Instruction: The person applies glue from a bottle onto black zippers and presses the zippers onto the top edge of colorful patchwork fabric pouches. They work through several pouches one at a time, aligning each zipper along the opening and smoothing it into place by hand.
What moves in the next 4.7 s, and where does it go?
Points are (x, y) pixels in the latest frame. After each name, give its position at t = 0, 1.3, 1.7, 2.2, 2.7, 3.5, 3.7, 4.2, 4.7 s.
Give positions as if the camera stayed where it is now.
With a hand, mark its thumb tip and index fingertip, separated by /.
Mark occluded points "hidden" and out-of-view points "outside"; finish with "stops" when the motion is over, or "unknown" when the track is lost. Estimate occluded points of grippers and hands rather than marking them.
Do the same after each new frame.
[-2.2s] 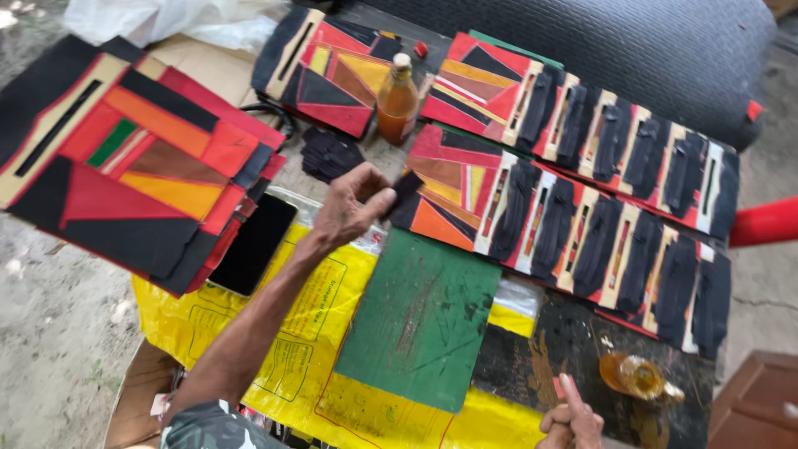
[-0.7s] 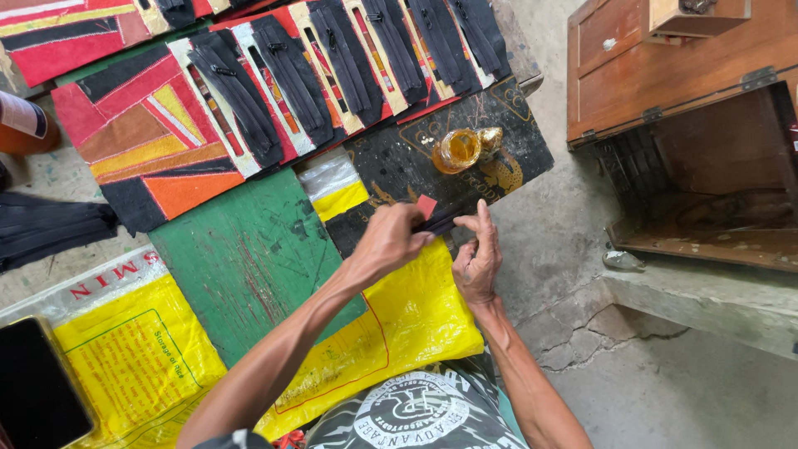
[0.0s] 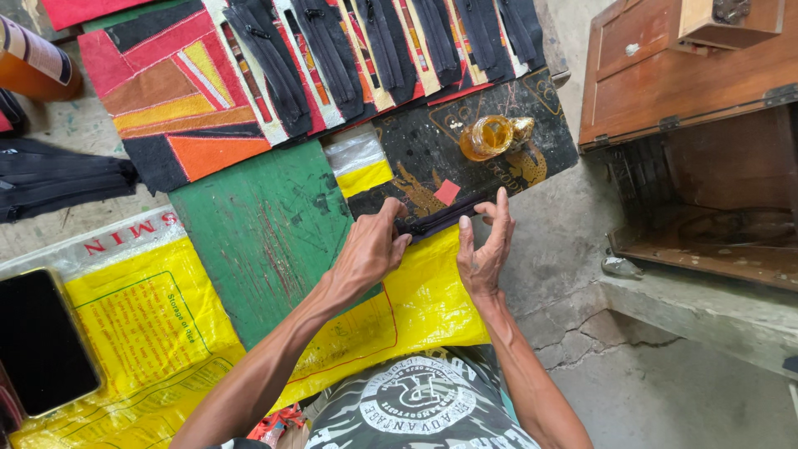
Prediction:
left hand: (407, 238)/(400, 213) (413, 222)/(400, 198) (412, 223)/(415, 184) stops
right hand: (461, 220)/(502, 191) (419, 240)/(484, 192) (514, 170)/(492, 142) (530, 168)/(507, 141) (579, 173)/(587, 129) (483, 246)/(468, 195) (609, 192)/(645, 140) (476, 265)/(487, 212) (475, 264)/(481, 208)

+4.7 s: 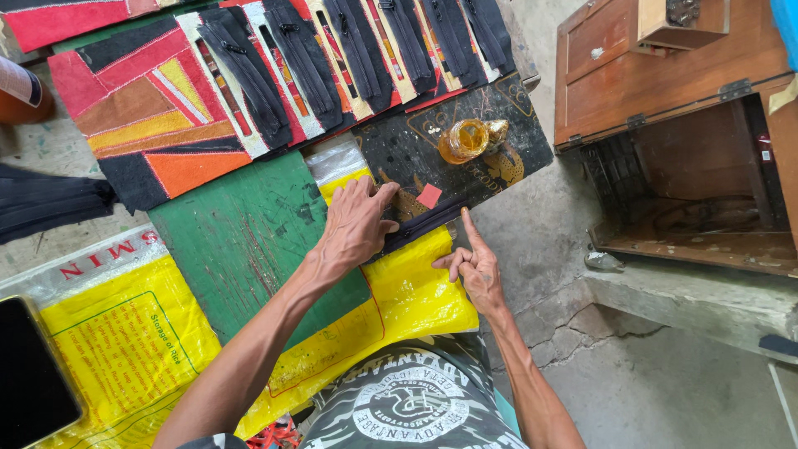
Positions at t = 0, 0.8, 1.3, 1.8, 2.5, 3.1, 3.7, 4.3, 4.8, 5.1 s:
right hand: (463, 266)/(465, 211) (445, 275)/(423, 235) (434, 287)/(405, 246) (430, 293)/(400, 248) (428, 293)/(399, 251) (502, 173)/(479, 151) (489, 229)/(469, 205) (492, 235)/(466, 201) stops

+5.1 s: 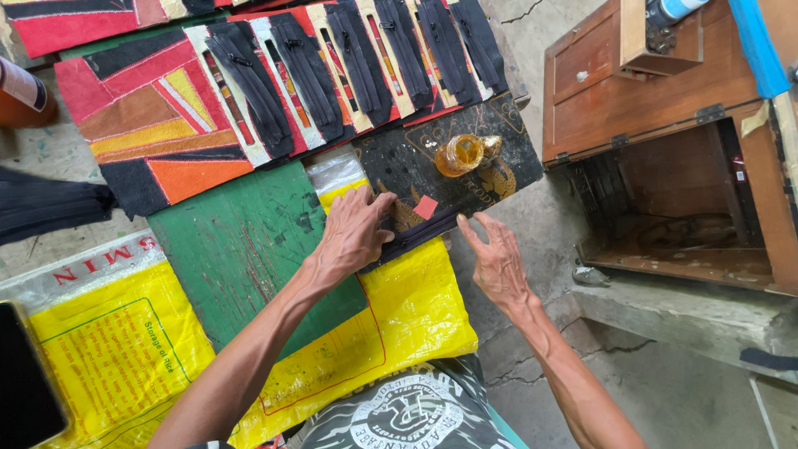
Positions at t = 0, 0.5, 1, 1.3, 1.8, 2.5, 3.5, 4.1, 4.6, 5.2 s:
left hand: (391, 239)/(393, 200) (390, 240)/(393, 198) (390, 241)/(393, 199) (391, 239)/(394, 197) (393, 241)/(396, 200) (394, 240)/(397, 197) (395, 240)/(397, 196) (393, 239)/(396, 198) (382, 252)/(383, 232) (382, 252)/(383, 229)
right hand: (487, 252)/(462, 216) (482, 259)/(463, 222) (508, 217)/(493, 197) (500, 179)/(477, 165) (469, 252)/(464, 224) (432, 295)/(412, 251) (432, 293)/(411, 248) (419, 305)/(392, 254) (420, 307)/(401, 259) (422, 304)/(399, 256)

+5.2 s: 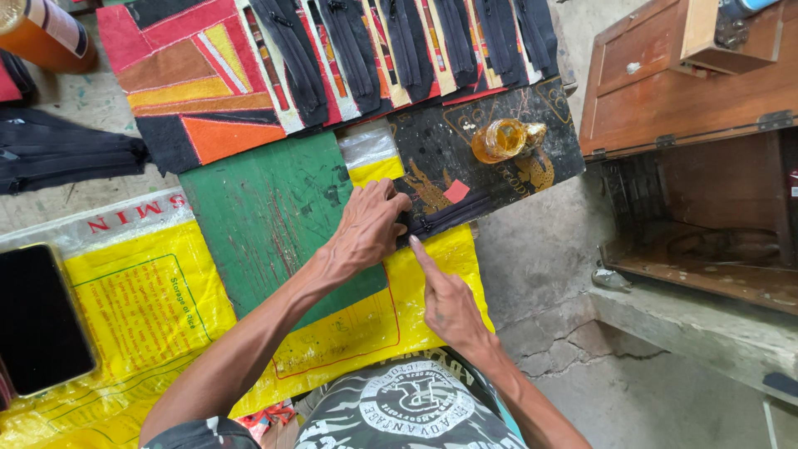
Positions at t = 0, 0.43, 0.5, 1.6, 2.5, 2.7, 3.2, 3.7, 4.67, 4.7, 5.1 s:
left hand: (403, 231)/(405, 209) (403, 234)/(404, 214) (403, 233)/(403, 214) (417, 230)/(421, 207) (406, 243)/(395, 234) (405, 240)/(395, 234) (392, 251)/(419, 224) (392, 252)/(434, 230) stops
right hand: (436, 288)/(419, 238) (445, 286)/(429, 238) (442, 289)/(426, 241) (441, 229)/(444, 173) (462, 211)/(496, 178) (463, 211)/(498, 178) (476, 211)/(510, 177) (476, 211)/(509, 174) (523, 169)/(500, 144) (522, 168)/(499, 144) (543, 171)/(522, 142)

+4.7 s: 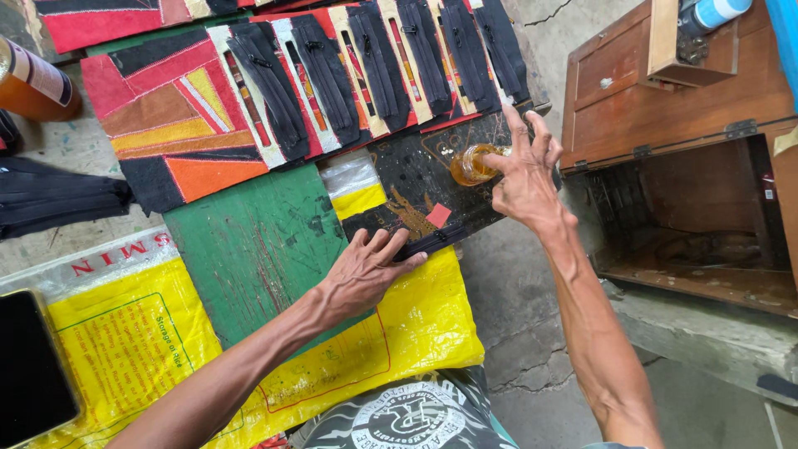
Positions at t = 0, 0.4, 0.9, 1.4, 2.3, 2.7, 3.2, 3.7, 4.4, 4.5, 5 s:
left hand: (382, 275)/(422, 255) (385, 273)/(424, 254) (397, 275)/(418, 259) (391, 276)/(419, 254) (386, 278)/(417, 255) (375, 275)/(427, 232) (371, 237)/(384, 195) (369, 224)/(375, 195) stops
right hand: (505, 187)/(481, 165) (524, 190)/(502, 163) (604, 217)/(614, 190) (473, 277)/(484, 225) (460, 287)/(465, 234) (454, 295)/(446, 243) (442, 299)/(428, 251) (427, 311)/(395, 267) (421, 317)/(395, 268) (421, 311)/(393, 269) (437, 297)/(419, 266)

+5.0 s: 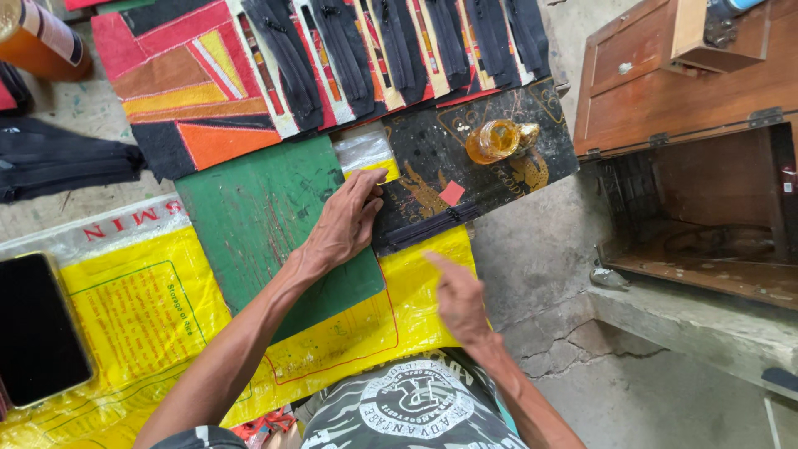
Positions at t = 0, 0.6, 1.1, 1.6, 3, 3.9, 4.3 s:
black zipper: (425, 228) (443, 220) (443, 221) (448, 216) (450, 218) (449, 217) (461, 163)
left hand: (377, 204)/(384, 173) (450, 225)/(455, 216) (446, 223)/(446, 219) (444, 226)/(446, 211) (450, 218)/(448, 212) (456, 231)/(453, 225) (430, 184)/(434, 187)
right hand: (444, 278)/(428, 246) (502, 261)/(480, 217) (503, 265)/(476, 216) (459, 280)/(436, 233) (423, 301)/(414, 247) (460, 304)/(449, 266) (519, 242)/(535, 208)

